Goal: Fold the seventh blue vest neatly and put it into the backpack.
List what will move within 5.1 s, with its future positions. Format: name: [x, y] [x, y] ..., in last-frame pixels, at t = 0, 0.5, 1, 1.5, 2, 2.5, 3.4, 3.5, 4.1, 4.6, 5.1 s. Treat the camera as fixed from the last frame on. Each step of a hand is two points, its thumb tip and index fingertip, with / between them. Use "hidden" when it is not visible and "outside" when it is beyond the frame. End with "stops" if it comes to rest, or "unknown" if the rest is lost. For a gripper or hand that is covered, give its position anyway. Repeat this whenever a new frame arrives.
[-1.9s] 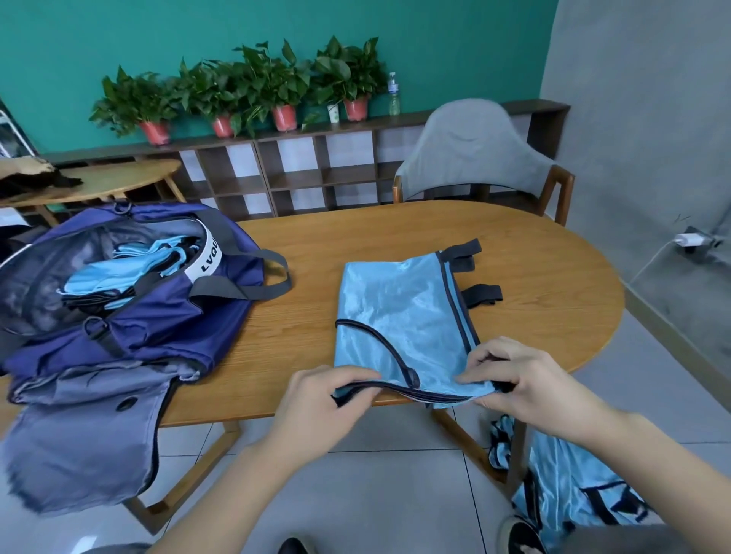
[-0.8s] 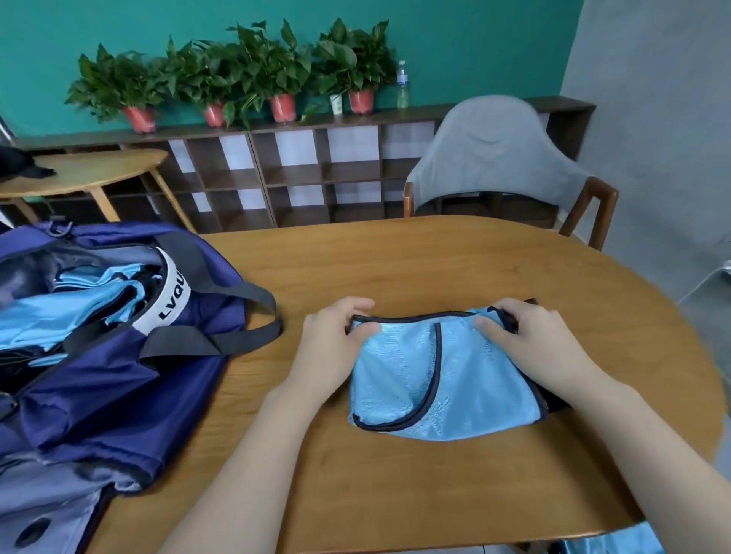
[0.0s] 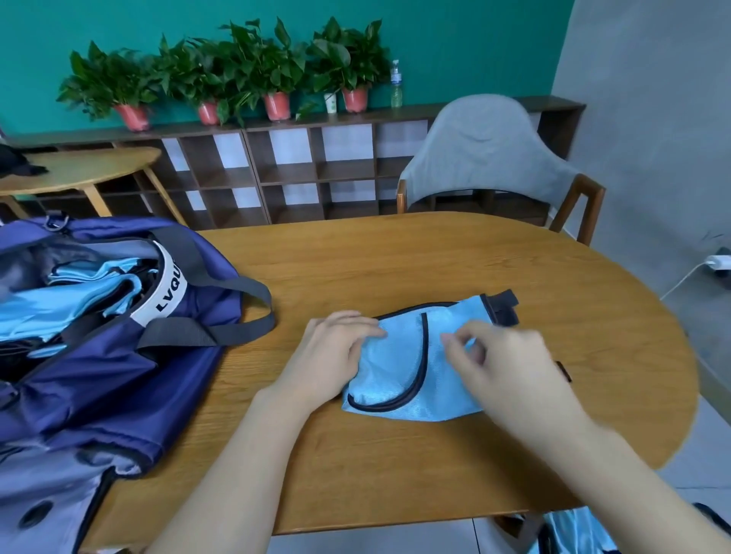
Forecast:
light blue vest with black trim: [420, 360] [408, 347] [401, 351] [405, 355] [417, 408] [417, 436] [419, 409] [412, 393] [388, 383] [398, 382] [328, 392]
left hand: [357, 337]/[385, 332] [385, 378]/[360, 407] [424, 413]/[401, 390] [394, 433]/[392, 410] outside/[387, 465] [373, 491]/[362, 470] [375, 388]/[396, 386] [373, 381]/[384, 376] [423, 407]/[394, 370] [371, 378]/[380, 363] [299, 389]/[311, 370]
right hand: [446, 337]/[456, 354] [448, 337]/[440, 332] [456, 386]/[460, 366] [482, 414]/[468, 401] [474, 546]/[500, 489] [498, 482]/[496, 478] [438, 358]/[440, 351] [455, 343]/[455, 336] [416, 390]/[430, 360] [434, 366]/[437, 327] [371, 396]/[372, 367]

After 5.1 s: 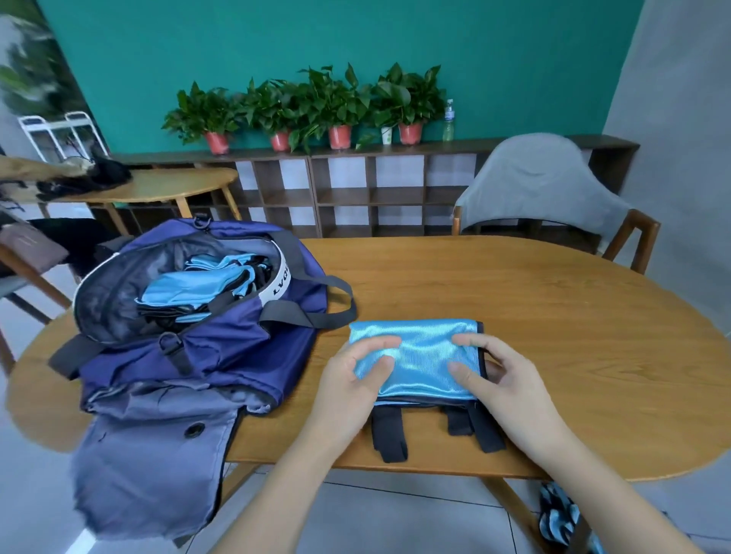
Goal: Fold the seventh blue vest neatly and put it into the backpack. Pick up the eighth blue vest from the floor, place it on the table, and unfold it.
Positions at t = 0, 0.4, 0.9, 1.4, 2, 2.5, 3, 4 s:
light blue vest with black trim: [416, 363] [270, 333] [192, 262] [199, 278] [192, 275] stops
left hand: [391, 360]/[403, 345] [245, 346]/[232, 323] [160, 254]/[159, 253] [175, 286]/[170, 283] [257, 297]/[269, 286] [644, 427]/[644, 403] outside outside/[665, 548]
right hand: [452, 369]/[452, 346] [304, 343]/[307, 305] [213, 261]/[224, 246] [218, 275]/[233, 271] [322, 310]/[329, 304] [666, 439]/[672, 454] outside outside

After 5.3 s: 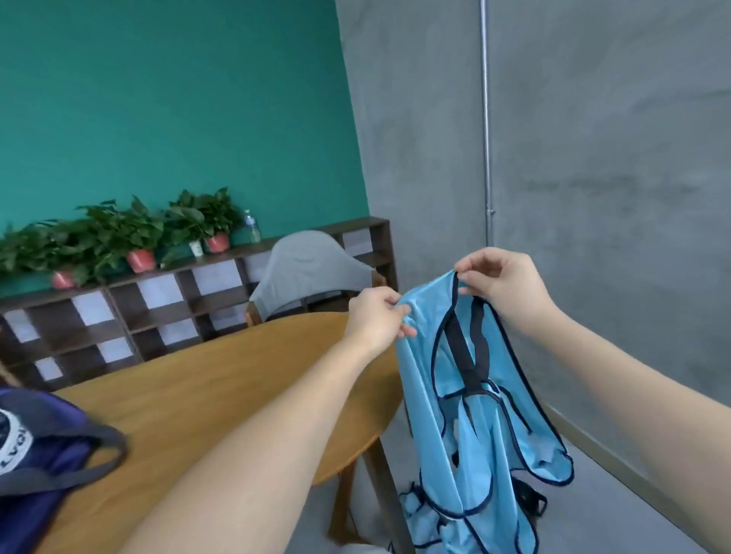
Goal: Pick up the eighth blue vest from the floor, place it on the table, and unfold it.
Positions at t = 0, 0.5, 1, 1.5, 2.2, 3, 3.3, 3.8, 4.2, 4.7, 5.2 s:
light blue vest with black trim: [474, 411] [247, 270] [156, 433] [175, 483] [168, 464] [170, 463] [181, 453] [208, 409] [216, 419] [205, 420] [201, 420]
left hand: [405, 309]/[407, 313] [129, 72]/[143, 78] [108, 290]/[126, 280] [177, 450]/[174, 440] [129, 467]/[145, 452] [124, 460]/[131, 444] [190, 465]/[195, 443] [225, 427]/[225, 403] [179, 414]/[178, 397] [128, 368]/[135, 358] [159, 393]/[156, 383]
right hand: [464, 280]/[460, 276] [249, 67]/[225, 61] [212, 292]/[200, 286] [180, 442]/[188, 432] [249, 370]/[242, 371] [251, 410]/[246, 415] [268, 411]/[263, 417] [257, 406]/[273, 404] [247, 407]/[261, 409] [213, 400]/[214, 399] [178, 386]/[172, 385]

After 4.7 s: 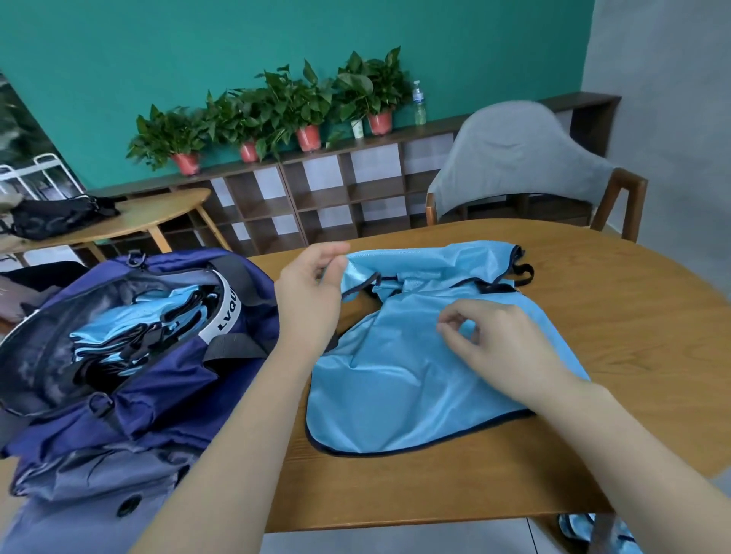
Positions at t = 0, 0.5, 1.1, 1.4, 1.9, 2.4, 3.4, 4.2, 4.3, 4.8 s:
light blue vest with black trim: [425, 348] [430, 352] [423, 362] [416, 351] [434, 350] [436, 350] [441, 390] [596, 403] hidden hidden
left hand: [339, 259]/[347, 247] [378, 302]/[376, 288] [369, 311]/[366, 308] [322, 302]/[325, 295] [304, 328]/[304, 316] [327, 437]/[329, 429] [365, 542]/[347, 475] unknown
right hand: [440, 327]/[440, 324] [395, 295]/[388, 292] [390, 313]/[395, 316] [455, 300]/[453, 292] [574, 269]/[562, 257] [577, 388]/[576, 378] [567, 537]/[556, 456] unknown

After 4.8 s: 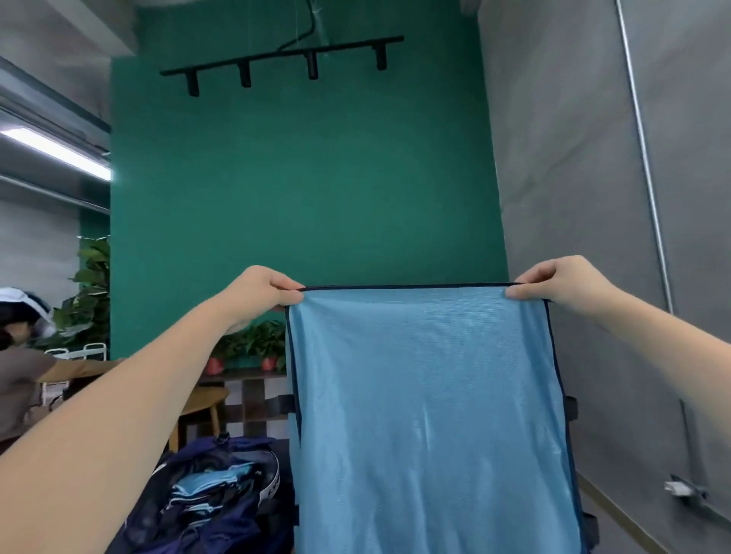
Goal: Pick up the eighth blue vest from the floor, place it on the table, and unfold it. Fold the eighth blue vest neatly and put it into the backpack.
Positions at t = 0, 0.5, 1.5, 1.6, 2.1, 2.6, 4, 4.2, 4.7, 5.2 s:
light blue vest with black trim: [432, 428] [423, 431] [409, 443] [410, 440] [394, 332] [405, 447] [438, 541] [441, 540] [434, 544] [425, 542]
left hand: [301, 300]/[305, 294] [308, 335]/[312, 328] [341, 371]/[331, 373] [345, 368]/[334, 373] [326, 276]/[325, 276] [328, 480]/[327, 474] [370, 479]/[370, 470] [369, 484]/[365, 482] [362, 488]/[357, 473] [358, 477]/[358, 484]
right hand: [504, 293]/[515, 290] [489, 324]/[505, 319] [468, 372]/[473, 371] [461, 365]/[468, 367] [456, 272]/[456, 270] [477, 473]/[491, 474] [392, 484]/[394, 486] [379, 487]/[379, 484] [369, 488]/[370, 486] [367, 481]/[366, 483]

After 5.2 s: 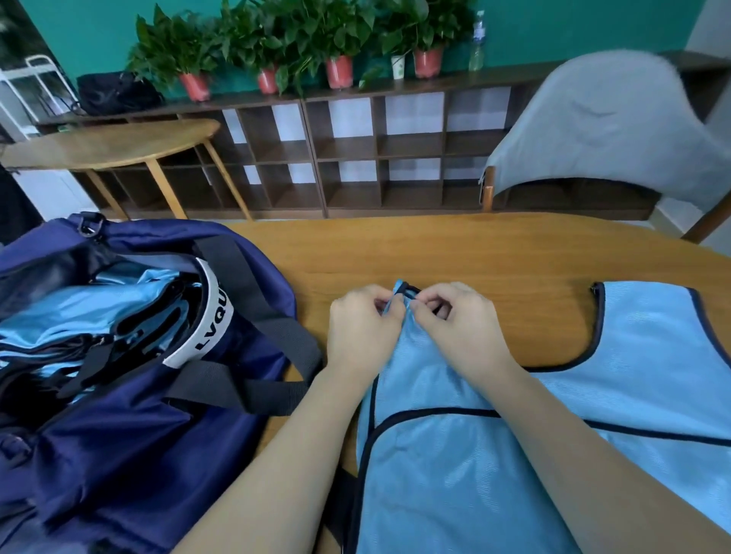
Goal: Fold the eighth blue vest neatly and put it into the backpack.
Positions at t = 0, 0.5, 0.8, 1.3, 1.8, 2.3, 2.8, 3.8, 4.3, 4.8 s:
light blue vest with black trim: [537, 440] [537, 438] [538, 437] [539, 438] [539, 439] [538, 438] [539, 438] [544, 461] [598, 532] outside
left hand: [397, 295]/[398, 305] [412, 282]/[397, 274] [385, 283]/[395, 277] [394, 278]/[401, 272] [381, 267]/[390, 263] [382, 285]/[403, 274] [393, 276]/[391, 279] [427, 351]/[434, 334] [441, 434]/[441, 383] [428, 437]/[420, 436]
right hand: [416, 304]/[413, 309] [424, 288]/[422, 274] [429, 298]/[420, 294] [427, 290]/[415, 288] [448, 277]/[436, 283] [443, 281]/[437, 275] [452, 277]/[440, 267] [440, 307]/[444, 289] [703, 463]/[691, 407] outside

